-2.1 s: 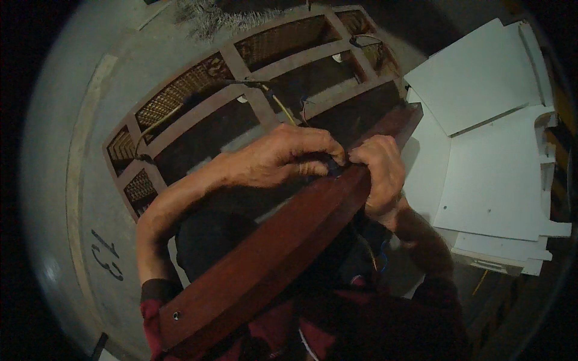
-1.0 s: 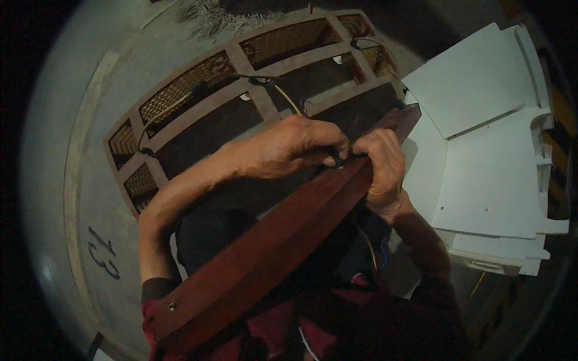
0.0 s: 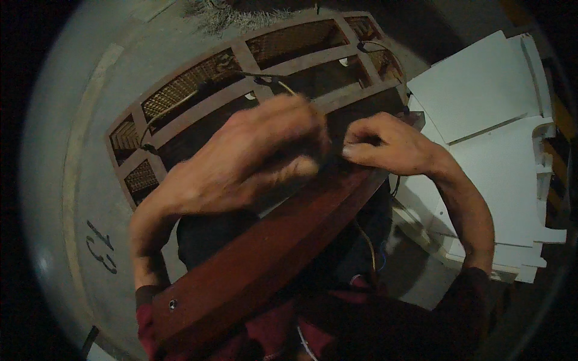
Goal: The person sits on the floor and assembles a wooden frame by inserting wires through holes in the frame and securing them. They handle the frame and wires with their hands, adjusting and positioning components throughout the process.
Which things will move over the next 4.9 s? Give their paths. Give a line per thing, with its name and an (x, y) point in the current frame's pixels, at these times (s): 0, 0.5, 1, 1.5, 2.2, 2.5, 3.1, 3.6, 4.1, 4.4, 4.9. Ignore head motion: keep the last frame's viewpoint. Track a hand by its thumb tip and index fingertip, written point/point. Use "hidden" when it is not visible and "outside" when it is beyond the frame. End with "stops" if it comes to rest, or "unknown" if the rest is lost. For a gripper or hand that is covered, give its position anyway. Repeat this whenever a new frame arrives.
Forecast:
red-brown wooden beam: (294, 231) (332, 206) (243, 109) (189, 147) (222, 142) (229, 146) (222, 150) (231, 169) (241, 179) (239, 176) (252, 190)
branching beige cable with colored wires: (285, 87) (285, 87) (285, 87) (257, 113) (254, 68) (265, 69) (255, 64) (270, 67) (265, 64) (250, 68) (274, 23)
left hand: (319, 187)/(321, 153) (312, 281)/(344, 219) (215, 148)/(226, 95) (260, 171)/(256, 144) (219, 167)/(215, 132) (219, 173)/(215, 135) (214, 180)/(217, 140) (219, 190)/(225, 167) (223, 197)/(242, 169) (223, 196)/(240, 168) (233, 215)/(253, 185)
right hand: (349, 160)/(356, 153) (353, 168)/(364, 161) (293, 81)/(295, 81) (273, 134)/(281, 129) (245, 124)/(254, 118) (251, 125)/(252, 115) (243, 127)/(242, 123) (249, 136)/(258, 131) (256, 8)/(246, 33) (237, 49)/(233, 68) outside

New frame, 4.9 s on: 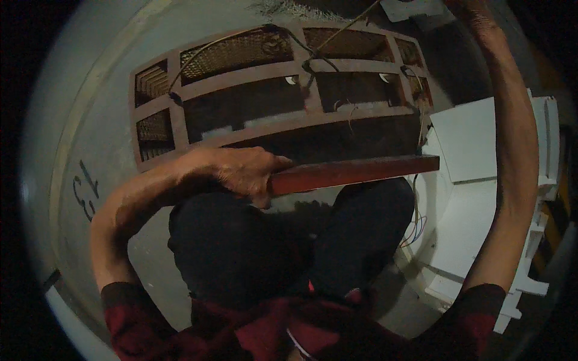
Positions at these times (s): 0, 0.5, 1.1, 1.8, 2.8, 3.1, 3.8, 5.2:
red-brown wooden beam: (284, 180) (306, 172) (297, 174) (332, 112) (361, 203) (341, 203) (355, 201) (361, 197)
branching beige cable with colored wires: (343, 29) (365, 67) (365, 67) (365, 67) (371, 77) (371, 79) (369, 78) (369, 84)
left hand: (260, 201)/(285, 176) (273, 190)/(292, 155) (266, 193)/(285, 157) (218, 153)/(238, 113) (273, 299)/(269, 249) (399, 239)/(390, 211) (419, 145)/(424, 144) (430, 150)/(422, 145)
right hand: outside (433, 130)/(438, 136) (398, 145)/(407, 148) (479, 131)/(477, 135) (433, 169)/(429, 167) (431, 168)/(430, 176) (436, 168)/(437, 166) (439, 168)/(435, 165)

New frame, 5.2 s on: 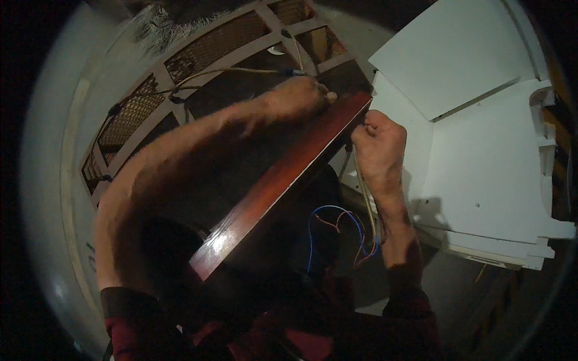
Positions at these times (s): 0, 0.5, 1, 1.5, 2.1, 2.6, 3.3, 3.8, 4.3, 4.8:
red-brown wooden beam: (260, 200) (259, 199) (261, 195) (256, 195) (248, 192) (265, 196) (265, 199) (263, 201) (264, 201) (267, 198)
left hand: (339, 108)/(332, 106) (321, 108)/(334, 99) (329, 106)/(334, 106) (326, 108)/(335, 102) (317, 106)/(323, 101) (318, 104)/(328, 102) (318, 110)/(326, 105) (321, 113)/(334, 106) (320, 115)/(329, 105) (318, 116)/(339, 103)
right hand: (358, 127)/(353, 125) (364, 125)/(366, 125) (358, 126)/(360, 127) (357, 127)/(360, 127) (347, 120)/(349, 115) (355, 124)/(356, 127) (353, 124)/(355, 122) (352, 124)/(353, 130) (351, 134)/(356, 131) (354, 133)/(358, 127)

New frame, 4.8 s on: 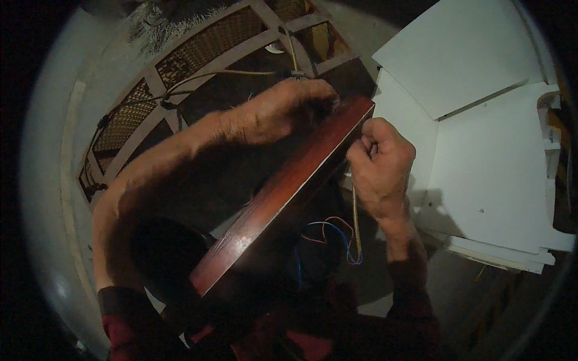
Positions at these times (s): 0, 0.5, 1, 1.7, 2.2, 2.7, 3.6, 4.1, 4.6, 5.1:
red-brown wooden beam: (264, 210) (264, 210) (262, 211) (260, 208) (272, 218) (266, 212) (264, 206) (262, 211) (254, 201) (254, 206)
branching beige cable with colored wires: (246, 72) (247, 73) (233, 62) (238, 69) stops
left hand: (317, 124)/(340, 109) (324, 119)/(334, 110) (307, 103)/(329, 88) (314, 123)/(335, 120) (325, 123)/(339, 113) (324, 119)/(339, 109) (319, 116)/(333, 114) (318, 124)/(333, 114) (293, 113)/(318, 102) (307, 113)/(321, 105)
right hand: (356, 142)/(361, 136) (355, 144)/(361, 141) (353, 145)/(357, 137) (354, 139)/(356, 144) (363, 140)/(363, 143) (356, 142)/(361, 146) (351, 144)/(356, 139) (353, 145)/(357, 140) (367, 224)/(366, 227) (376, 245)/(369, 246)

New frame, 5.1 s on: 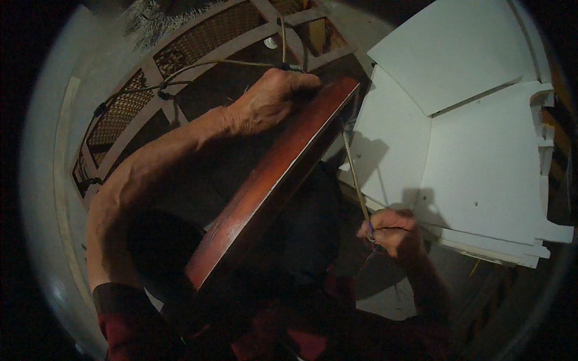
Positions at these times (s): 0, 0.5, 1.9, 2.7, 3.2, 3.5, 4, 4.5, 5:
red-brown wooden beam: (253, 197) (248, 194) (254, 192) (258, 191) (254, 192) (254, 193) (266, 199) (270, 201) (263, 194)
left hand: (305, 104)/(320, 96) (286, 99)/(315, 89) (320, 104)/(328, 101) (323, 103)/(331, 102) (325, 103)/(337, 101) (326, 102)/(340, 99) (326, 106)/(336, 104) (324, 102)/(337, 98) (305, 102)/(341, 91)
right hand: (374, 235)/(367, 236) (358, 271)/(358, 269) (355, 128)/(361, 116) (357, 126)/(364, 110) (354, 122)/(363, 108) (349, 126)/(356, 111) (369, 191)/(379, 181) (438, 261)/(439, 263) (499, 130)/(488, 109)

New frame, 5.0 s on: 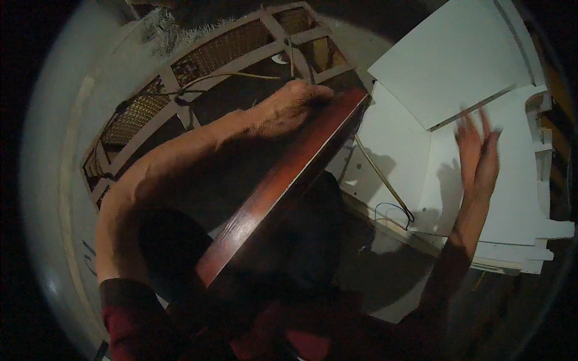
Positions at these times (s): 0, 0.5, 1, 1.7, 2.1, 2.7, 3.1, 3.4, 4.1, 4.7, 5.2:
red-brown wooden beam: (266, 200) (280, 220) (307, 265) (290, 250) (397, 112) (398, 169) stops
wooden lattice frame: (199, 101) (199, 101) (199, 101) (199, 101) (199, 101) (230, 99) (228, 90) (221, 94) (204, 116) (200, 125) (196, 125)
branching beige cable with colored wires: (251, 76) (250, 75) (244, 38) (267, 50) (267, 50) (267, 50) (267, 50) (267, 50) (267, 50) (241, 65) (237, 75)
left hand: (306, 113)/(338, 104) (324, 101)/(325, 99) (201, 36)/(199, 39) (238, 229)/(253, 170) (189, 82)/(206, 71) (192, 128)/(204, 115) (176, 129)/(181, 113) (170, 137)/(174, 120) (199, 173)/(195, 163) (186, 192)/(193, 181) (188, 180)/(200, 169)
right hand: (491, 135)/(479, 116) (363, 101)/(347, 102) (416, 180)/(401, 184) (399, 195)/(389, 192) (432, 219)/(419, 210) (422, 236)/(421, 233) (410, 229)/(410, 228) (383, 245)/(387, 243) (350, 245)/(354, 242) (304, 77)/(316, 70) (318, 80)/(316, 73)

